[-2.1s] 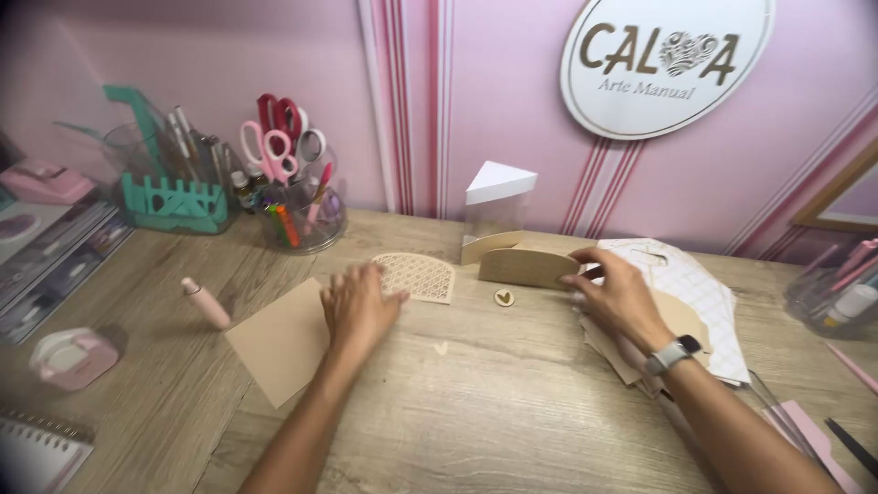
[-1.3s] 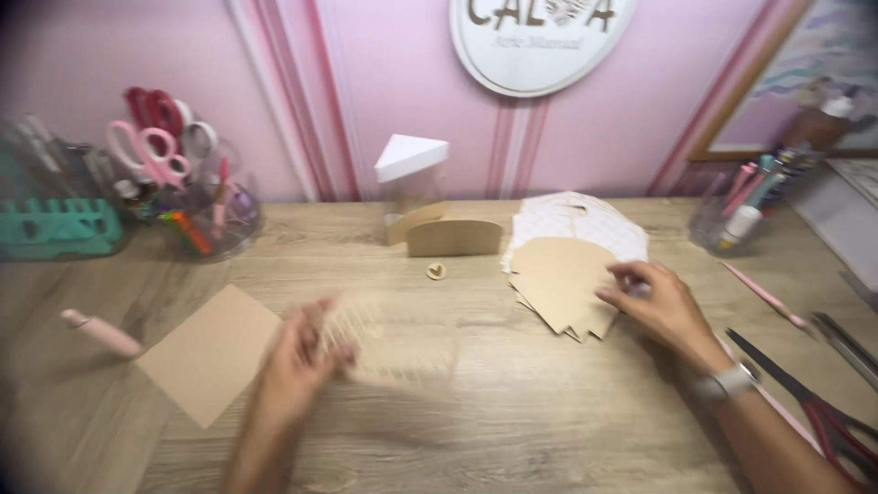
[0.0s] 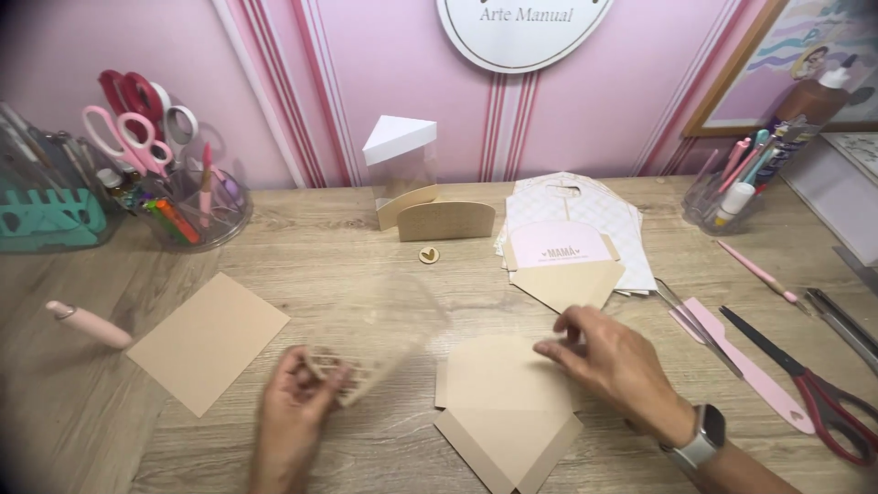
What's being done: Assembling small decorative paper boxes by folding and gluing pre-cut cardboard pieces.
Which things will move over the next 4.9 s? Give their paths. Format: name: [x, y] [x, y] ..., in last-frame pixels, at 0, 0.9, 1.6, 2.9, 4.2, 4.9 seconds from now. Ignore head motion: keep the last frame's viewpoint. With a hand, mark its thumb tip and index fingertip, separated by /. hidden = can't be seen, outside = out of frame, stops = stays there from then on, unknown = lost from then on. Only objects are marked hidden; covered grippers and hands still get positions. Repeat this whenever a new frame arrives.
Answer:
tan lattice cut-out panel: [373, 340] [512, 321] [505, 334] [453, 325] [447, 341] [437, 341]
flat tan box template: [508, 409] [495, 428] stops
white glue bottle with yellow tip: [733, 204] [733, 204] [733, 204] [733, 204] [740, 199] [530, 413]
left hand: [345, 370]/[338, 364] [414, 365]/[362, 314] [420, 342]/[386, 292] [395, 351]/[389, 327] [448, 393]/[451, 273] [432, 393]/[444, 275]
right hand: [541, 348]/[560, 335] [553, 343]/[549, 356] [547, 361]/[536, 367] [464, 350]/[457, 355] [711, 197]/[753, 199] [519, 424]/[520, 407]

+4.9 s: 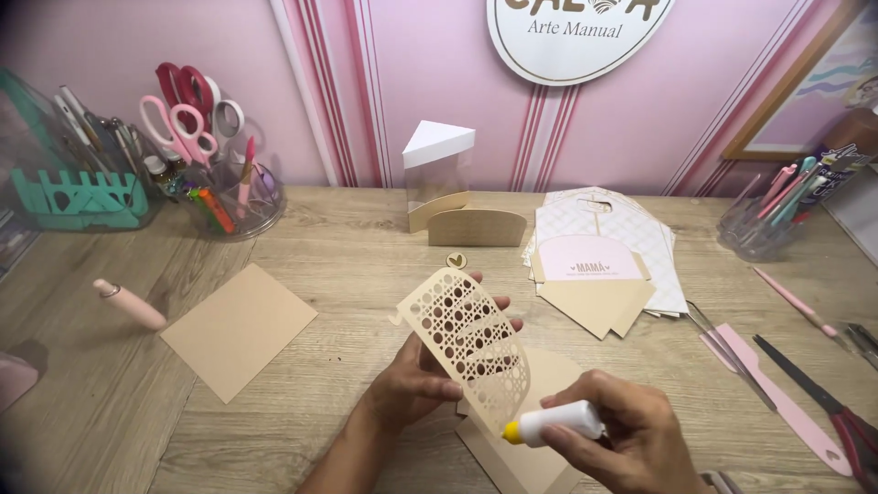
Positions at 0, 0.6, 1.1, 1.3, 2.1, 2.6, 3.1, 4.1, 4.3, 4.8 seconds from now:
tan lattice cut-out panel: [466, 343] [468, 343] [474, 348] [477, 352] [488, 377] [485, 364] [483, 358] [474, 343] [469, 342] [461, 333]
white glue bottle with yellow tip: [556, 423] [531, 410] [511, 380] [504, 365] [474, 313] [504, 277] [523, 269] [545, 297] [550, 303] [558, 325]
left hand: [461, 394]/[476, 279] [462, 393]/[473, 278] [466, 404]/[484, 283] [471, 412]/[485, 286] [484, 413]/[513, 321] [481, 416]/[503, 312] [477, 412]/[503, 309] [470, 395]/[473, 276] [469, 391]/[466, 273] [462, 384]/[457, 266]
right hand: [544, 433]/[545, 417] [525, 419]/[524, 401] [508, 386]/[508, 371] [500, 371]/[501, 359] [466, 323]/[474, 307] [498, 285]/[509, 281] [514, 269]/[525, 276] [540, 295]/[549, 306] [543, 301]/[552, 311] [553, 321]/[565, 336]

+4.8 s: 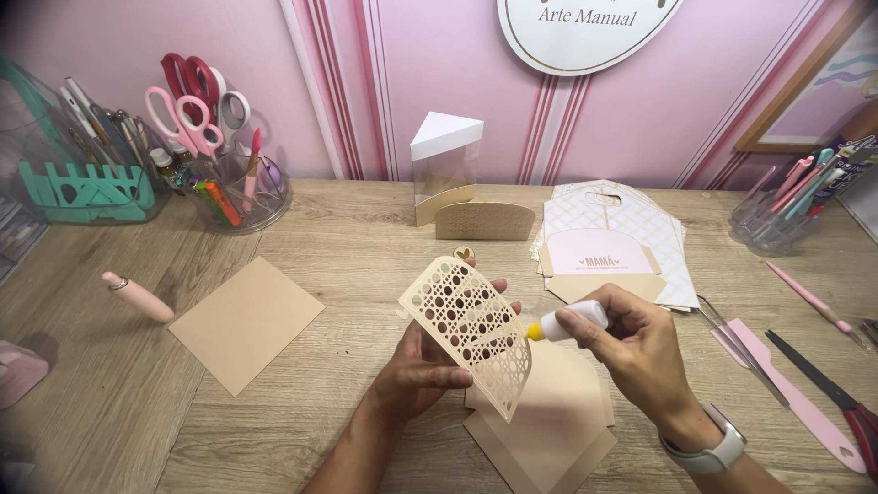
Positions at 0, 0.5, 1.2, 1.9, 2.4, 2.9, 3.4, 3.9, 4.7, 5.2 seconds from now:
tan lattice cut-out panel: [469, 329] [465, 326] [465, 325] [470, 332] [475, 337] stops
white glue bottle with yellow tip: [568, 321] [570, 347] [568, 392] [560, 348] [538, 328] [525, 307] [516, 294] [505, 281] [499, 293] [517, 319]
left hand: [471, 381]/[465, 261] [467, 373]/[462, 258] [466, 374]/[465, 265] [471, 386]/[465, 261] [472, 390]/[470, 265] [476, 391]/[477, 271] [478, 392]/[478, 274] [481, 392]/[490, 300] [480, 392]/[480, 279] [474, 394]/[478, 274]
right hand: [562, 317]/[574, 332] [562, 345]/[567, 352] [560, 394]/[560, 383] [549, 350]/[557, 345] [528, 330]/[538, 328] [510, 311]/[521, 310] [500, 298]/[514, 298] [489, 285]/[507, 288] [482, 300]/[495, 293] [499, 322]/[511, 317]

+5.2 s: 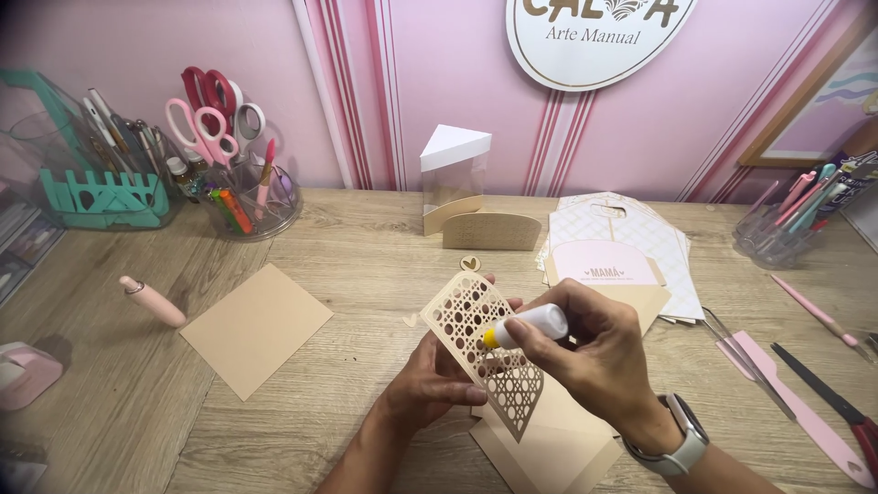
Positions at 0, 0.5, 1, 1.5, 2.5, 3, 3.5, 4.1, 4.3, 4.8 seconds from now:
tan lattice cut-out panel: [486, 349] [484, 347] [480, 346] [481, 346] [479, 345] [479, 339] [524, 364] [562, 403] [559, 402] [551, 377]
white glue bottle with yellow tip: [527, 327] [536, 345] [550, 361] [550, 356] [569, 377] [678, 327] [816, 229] [787, 234] stops
left hand: [485, 400]/[488, 282] [484, 399]/[486, 281] [478, 397]/[481, 279] [481, 397]/[483, 278] [481, 395]/[483, 277] [478, 389]/[484, 282] [526, 417]/[518, 293] [538, 451]/[573, 337] [540, 453]/[571, 334] [508, 452]/[470, 368]
right hand: [510, 330]/[521, 325] [518, 346]/[532, 343] [532, 359]/[545, 360] [532, 357]/[549, 359] [552, 377]/[565, 379] [665, 332]/[689, 325] [790, 220]/[825, 230] [567, 458]/[565, 369] [569, 453]/[562, 363] [577, 419]/[576, 339]

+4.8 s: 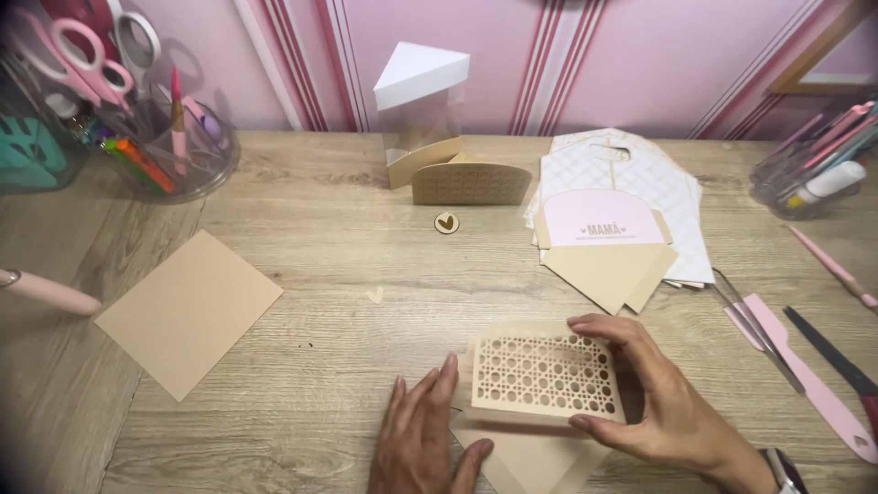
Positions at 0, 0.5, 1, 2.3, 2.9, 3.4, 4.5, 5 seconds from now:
left hand: [494, 447]/[449, 361] [483, 446]/[462, 409] [480, 448]/[465, 406] [476, 445]/[471, 409] [477, 448]/[472, 410] [479, 453]/[474, 414] [477, 431]/[484, 395] [477, 433]/[484, 395]
right hand: [575, 423]/[576, 329] [558, 423]/[561, 338] [557, 423]/[557, 341] [590, 411]/[573, 347] [589, 413]/[572, 356] [590, 415]/[570, 367] [601, 432]/[593, 401] [602, 432]/[595, 401]

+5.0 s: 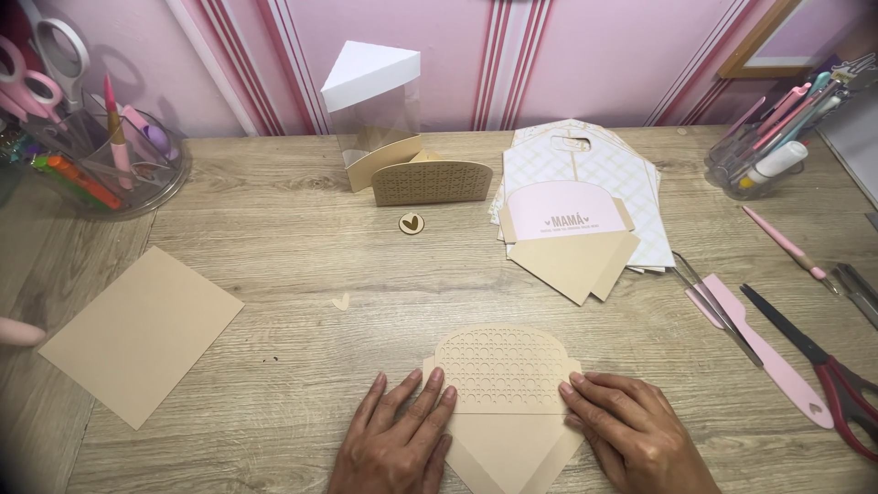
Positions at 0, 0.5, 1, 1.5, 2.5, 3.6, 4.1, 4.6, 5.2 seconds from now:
tan lattice cut-out panel: [502, 370] [502, 371] [505, 372] [508, 376] [505, 378] [499, 372] [499, 374] [470, 382] [454, 391]
left hand: [449, 431]/[454, 392] [449, 430]/[455, 393] [449, 436]/[451, 393] [449, 411]/[455, 379] [446, 417]/[452, 377] [549, 450]/[556, 413] [567, 431]/[567, 413] [567, 411]/[563, 405] [570, 447]/[581, 412]
right hand: [572, 420]/[563, 389] [574, 419]/[565, 391] [572, 420]/[562, 393] [469, 458]/[452, 369] outside/[492, 416] [584, 433]/[556, 386] [568, 390]/[540, 351] [487, 372]/[450, 338] [456, 458]/[419, 440]

